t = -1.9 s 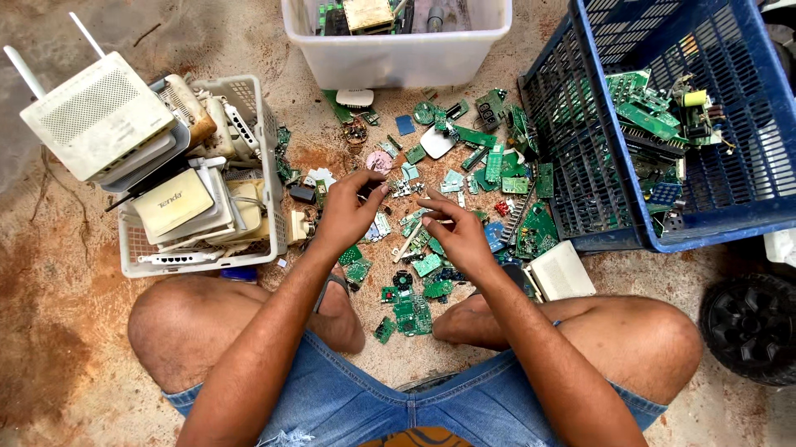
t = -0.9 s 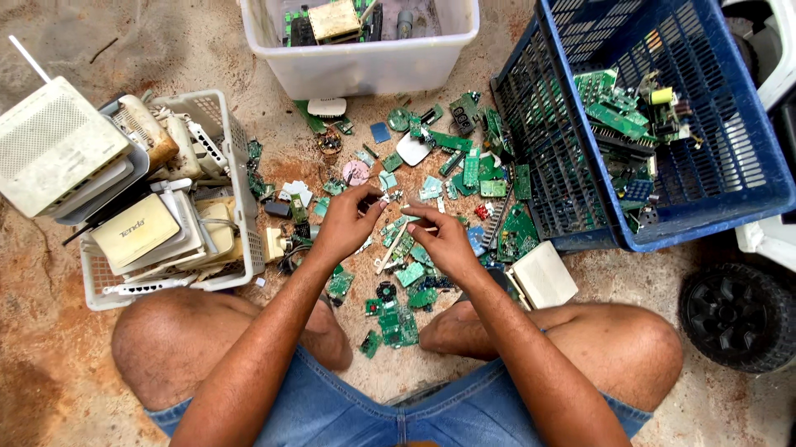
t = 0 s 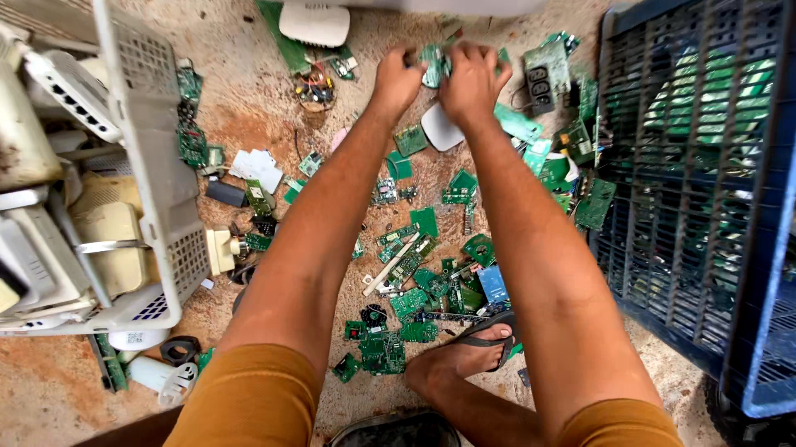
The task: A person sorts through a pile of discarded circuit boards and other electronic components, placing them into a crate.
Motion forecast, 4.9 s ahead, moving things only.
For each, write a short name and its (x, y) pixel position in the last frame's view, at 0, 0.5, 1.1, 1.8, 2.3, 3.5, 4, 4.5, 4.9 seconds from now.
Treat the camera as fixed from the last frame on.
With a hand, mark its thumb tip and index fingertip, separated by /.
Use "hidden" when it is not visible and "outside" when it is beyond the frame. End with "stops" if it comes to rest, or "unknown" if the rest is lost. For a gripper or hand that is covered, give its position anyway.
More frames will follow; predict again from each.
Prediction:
round green circuit board with black digit display: (432, 66) (436, 57) (409, 68) (428, 99) (419, 401) outside outside outside outside
left hand: (428, 63)/(420, 45) (427, 53)/(435, 40) (407, 81)/(394, 37) (425, 127)/(418, 53) (413, 405)/(413, 336) outside outside outside/(407, 438) (385, 446)/(389, 409)
right hand: (445, 80)/(444, 48) (444, 75)/(437, 24) (431, 101)/(433, 62) (447, 101)/(443, 77) (451, 357)/(447, 315) outside/(443, 423) outside/(444, 430) outside outside/(454, 446)

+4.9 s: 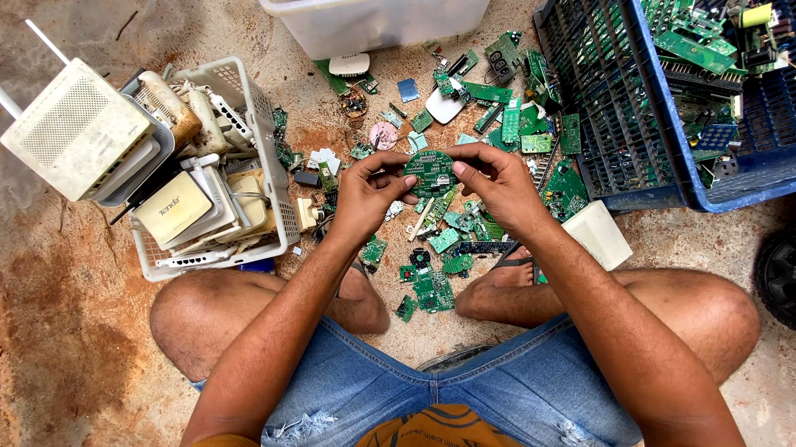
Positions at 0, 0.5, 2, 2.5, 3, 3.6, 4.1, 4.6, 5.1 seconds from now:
round green circuit board with black digit display: (430, 173) (431, 172) (433, 179) (425, 171) (456, 187) (452, 191) (431, 167) stops
left hand: (415, 179)/(413, 159) (413, 175)/(411, 156) (440, 204)/(434, 149) (426, 195)/(425, 140) (437, 204)/(430, 160) (436, 201)/(429, 160) (417, 180)/(409, 146) (414, 177)/(414, 163) (410, 178)/(419, 184)
right hand: (452, 165)/(444, 151) (455, 165)/(446, 151) (452, 165)/(446, 147) (445, 178)/(444, 144) (457, 168)/(450, 150) (447, 176)/(441, 152) (451, 172)/(445, 148) (447, 172)/(441, 157) (444, 177)/(442, 172)

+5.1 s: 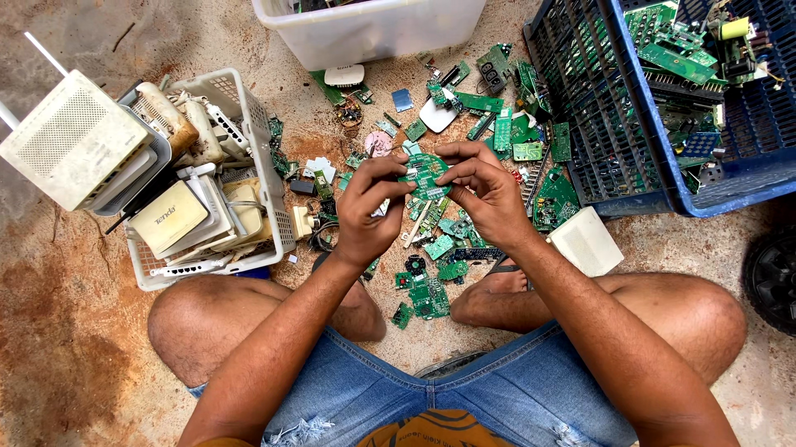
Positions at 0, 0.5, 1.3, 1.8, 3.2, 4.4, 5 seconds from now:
round green circuit board with black digit display: (427, 176) (429, 176) (441, 169) (654, 120) (716, 64) (712, 57) (712, 57)
left hand: (406, 185)/(415, 190) (411, 183)/(417, 195) (426, 185)/(420, 162) (633, 134)/(639, 102) (496, 244)/(491, 234) (549, 220)/(541, 224) (531, 357)/(553, 354)
right hand: (439, 183)/(437, 179) (443, 181)/(439, 178) (455, 183)/(463, 148) (674, 130)/(691, 101) (731, 67)/(739, 66) (637, 133)/(630, 120) (466, 209)/(454, 205)

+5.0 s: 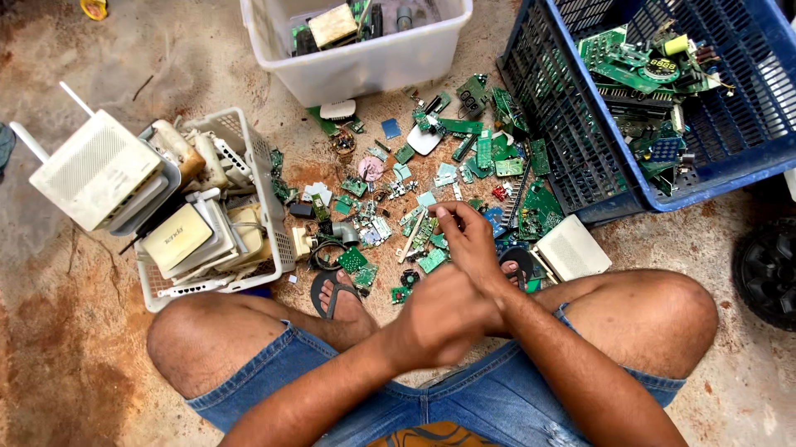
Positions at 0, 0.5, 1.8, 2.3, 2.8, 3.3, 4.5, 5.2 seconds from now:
rectangular green circuit board with LCD screen: (507, 110) (507, 110) (507, 110) (502, 112) (500, 111) (457, 145) (404, 211) (407, 209)
left hand: (482, 318)/(503, 316) outside (502, 136)/(500, 122) (509, 123)/(502, 106) (495, 127)/(483, 107) (434, 154)/(430, 122) (378, 220)/(374, 181) (376, 217)/(365, 162)
right hand: (440, 212)/(430, 209) (449, 209)/(440, 208) (503, 140)/(506, 131) (506, 139)/(516, 128) (494, 143)/(505, 123) (508, 122)/(497, 121) (436, 192)/(430, 171) (442, 192)/(436, 173)

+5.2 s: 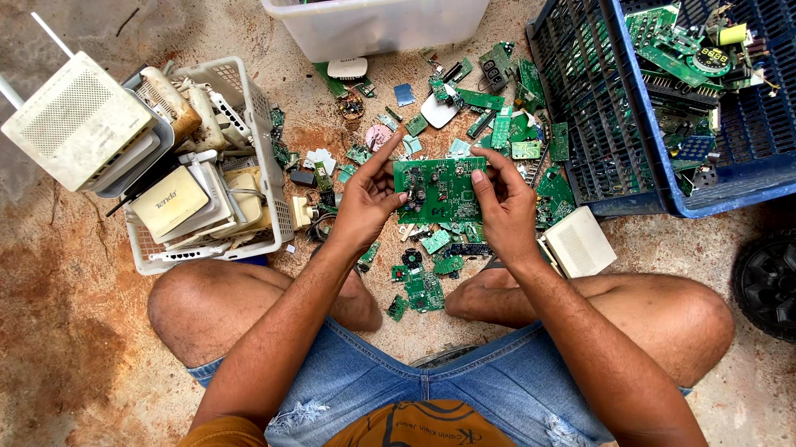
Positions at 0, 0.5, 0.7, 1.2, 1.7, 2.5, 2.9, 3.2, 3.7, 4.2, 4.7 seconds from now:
rectangular green circuit board with LCD screen: (440, 190) (441, 189) (443, 189) (442, 183) (410, 183) (414, 179) (429, 189) (431, 187) (430, 186) (432, 186) (451, 158)
left hand: (405, 195)/(399, 134) (412, 197)/(410, 153) (413, 197)/(410, 154) (404, 175)/(402, 153) (413, 179)/(396, 144) (403, 191)/(393, 146) (413, 198)/(410, 154) (410, 195)/(408, 151) (405, 188)/(403, 154) (409, 189)/(409, 156) (419, 191)/(419, 162)
right hand: (480, 174)/(475, 152) (482, 172)/(478, 151) (481, 172)/(478, 151) (479, 177)/(475, 155) (424, 222)/(422, 202) (419, 217)/(421, 194) (459, 181)/(469, 142) (462, 183)/(469, 152) (461, 185)/(468, 158) (463, 177)/(463, 153) (494, 166)/(494, 154)

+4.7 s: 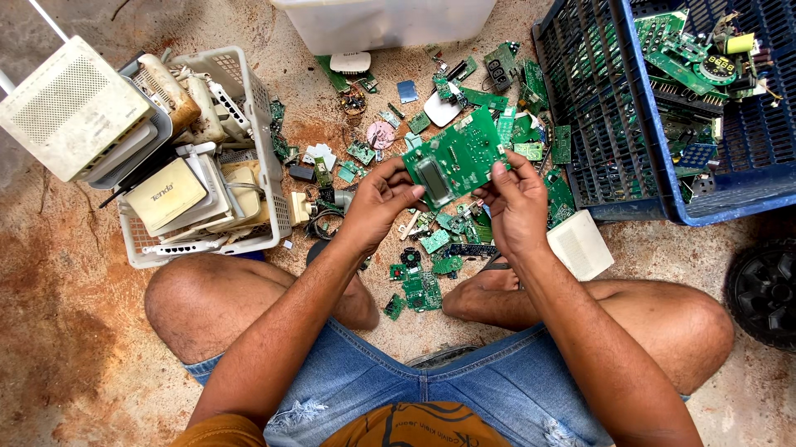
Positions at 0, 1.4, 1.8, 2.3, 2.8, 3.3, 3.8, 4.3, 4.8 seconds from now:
rectangular green circuit board with LCD screen: (456, 158) (423, 152) (420, 156) (421, 158) (423, 159) (420, 146) (445, 158) (440, 156) (427, 164)
left hand: (423, 190)/(424, 161) (398, 155)/(388, 109) (394, 152)/(388, 110) (398, 154)/(392, 113) (400, 154)/(395, 118) (396, 156)/(396, 134) (397, 179)/(423, 173) (405, 173)/(406, 135) (397, 161)/(414, 134)
right hand: (499, 167)/(499, 155) (453, 189)/(463, 161) (450, 190)/(452, 173) (449, 191)/(452, 173) (448, 192)/(453, 173) (452, 177)/(464, 139) (474, 172)/(491, 131) (472, 178)/(493, 140) (470, 172)/(469, 171)

